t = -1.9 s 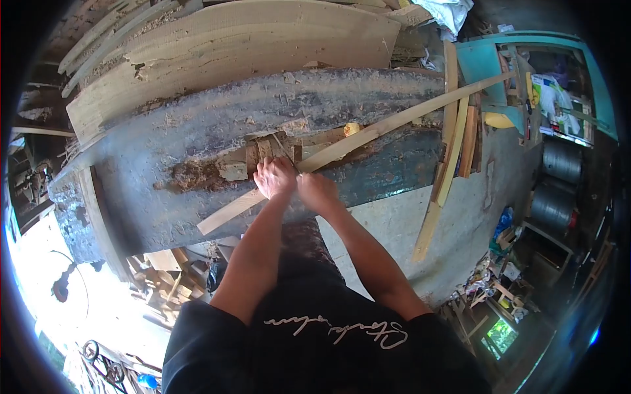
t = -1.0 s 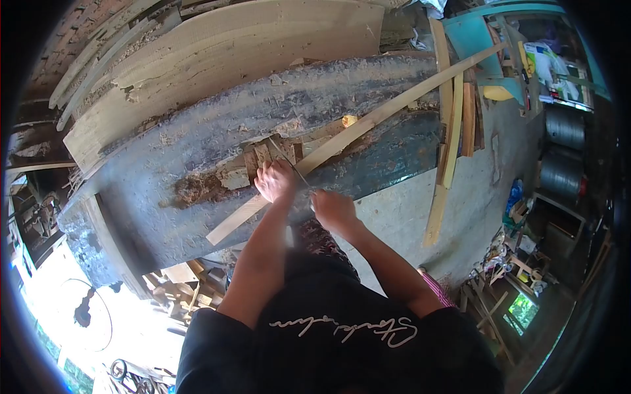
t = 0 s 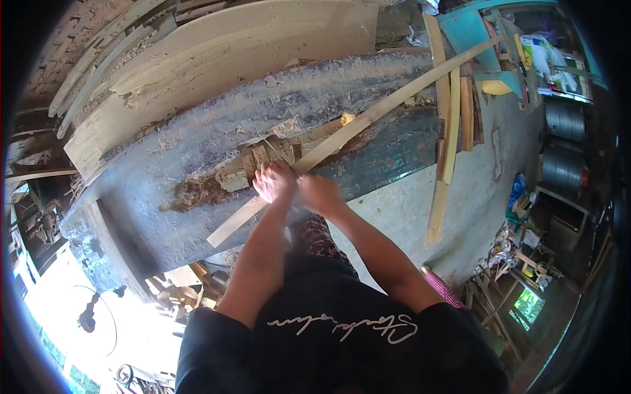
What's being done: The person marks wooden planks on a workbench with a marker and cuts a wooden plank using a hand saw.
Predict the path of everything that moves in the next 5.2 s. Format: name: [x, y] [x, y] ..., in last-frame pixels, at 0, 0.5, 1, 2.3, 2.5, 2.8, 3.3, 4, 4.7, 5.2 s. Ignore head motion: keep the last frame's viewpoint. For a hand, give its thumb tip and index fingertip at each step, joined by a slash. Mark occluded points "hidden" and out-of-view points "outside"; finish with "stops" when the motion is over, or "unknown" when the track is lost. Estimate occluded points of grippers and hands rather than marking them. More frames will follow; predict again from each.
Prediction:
small hand saw with white handle: [289, 165] [290, 167] [300, 178] [296, 175] [300, 178] [298, 179] [292, 174] [283, 165] [283, 166] [291, 173]
left hand: [276, 161]/[276, 168] [276, 162]/[276, 169] [276, 162]/[276, 169] [276, 160]/[276, 169] [275, 161]/[276, 169] [270, 163]/[267, 164] [265, 168]/[265, 173] stops
right hand: [301, 186]/[307, 189] [302, 186]/[308, 191] [319, 202]/[323, 207] [313, 207]/[324, 210] [319, 205]/[329, 207] [323, 210]/[329, 207] [315, 200]/[319, 196] [307, 190]/[309, 188] [304, 187]/[306, 185] [310, 196]/[313, 194]

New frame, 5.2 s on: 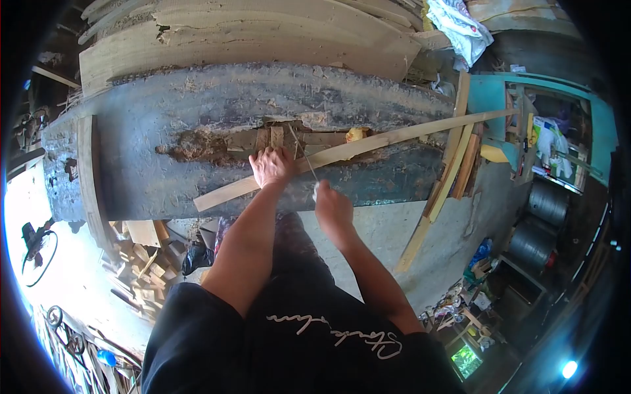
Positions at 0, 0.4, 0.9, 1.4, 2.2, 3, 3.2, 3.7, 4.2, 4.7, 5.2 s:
small hand saw with white handle: [308, 162] [307, 162] [306, 158] [301, 149] [301, 151] [304, 152] [304, 149] [304, 151] [309, 161] [303, 149] [305, 152]
right hand: [319, 189]/[321, 188] [320, 195]/[324, 195] [318, 191]/[322, 190] [311, 173]/[312, 172] [313, 180]/[316, 180] [319, 182]/[321, 181] [317, 179]/[318, 178] [316, 180]/[318, 178] [321, 192]/[323, 190] [315, 177]/[317, 175] [320, 186]/[322, 185]

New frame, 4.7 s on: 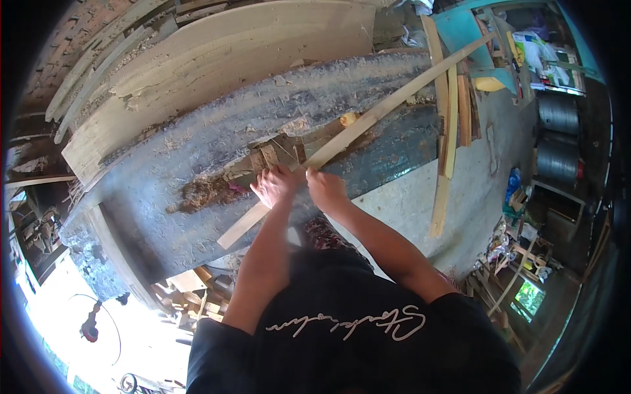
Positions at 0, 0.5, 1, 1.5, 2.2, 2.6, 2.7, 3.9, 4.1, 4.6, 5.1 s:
small hand saw with white handle: [295, 160] [297, 162] [306, 171] [299, 163] [311, 176] [304, 169] [296, 162] [295, 163] [298, 167] [302, 170] [298, 161]
right hand: [316, 182]/[317, 179] [323, 189]/[325, 186] [330, 195]/[331, 192] [322, 189]/[326, 189] [338, 204]/[340, 201] [330, 196]/[333, 194] [319, 184]/[320, 181] [309, 179]/[315, 176] [319, 190]/[326, 189] [323, 191]/[325, 187] [314, 184]/[317, 179]

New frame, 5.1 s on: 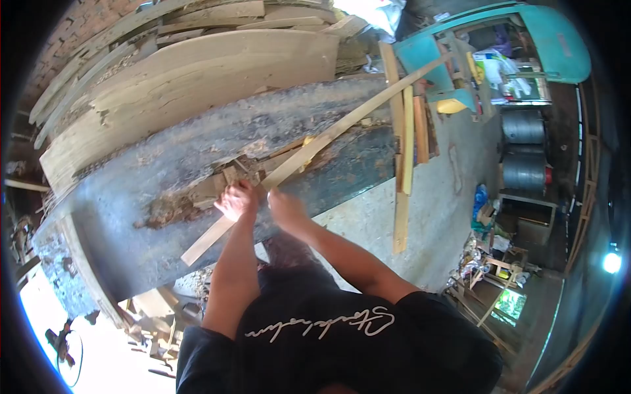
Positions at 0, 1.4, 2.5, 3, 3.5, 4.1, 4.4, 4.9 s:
small hand saw with white handle: [257, 180] [260, 182] [254, 178] [256, 180] [263, 186] [265, 185] [269, 189] [267, 185]
right hand: [272, 201]/[275, 197] [278, 202]/[278, 200] [268, 194]/[273, 193] [274, 198]/[280, 197] [278, 204]/[284, 203] [284, 205]/[288, 203] [292, 209]/[298, 209] [287, 207]/[292, 205]

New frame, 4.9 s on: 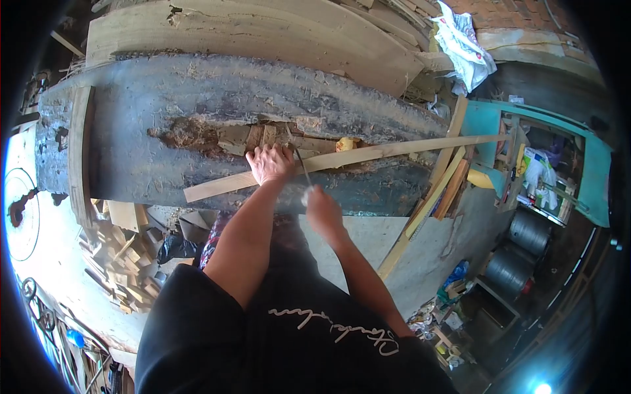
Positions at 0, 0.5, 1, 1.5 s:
small hand saw with white handle: [303, 164] [300, 156] [291, 152] [288, 155]
right hand: [311, 195]/[316, 195] [309, 183]/[311, 184] [294, 175]/[295, 175] [296, 179]/[300, 179]

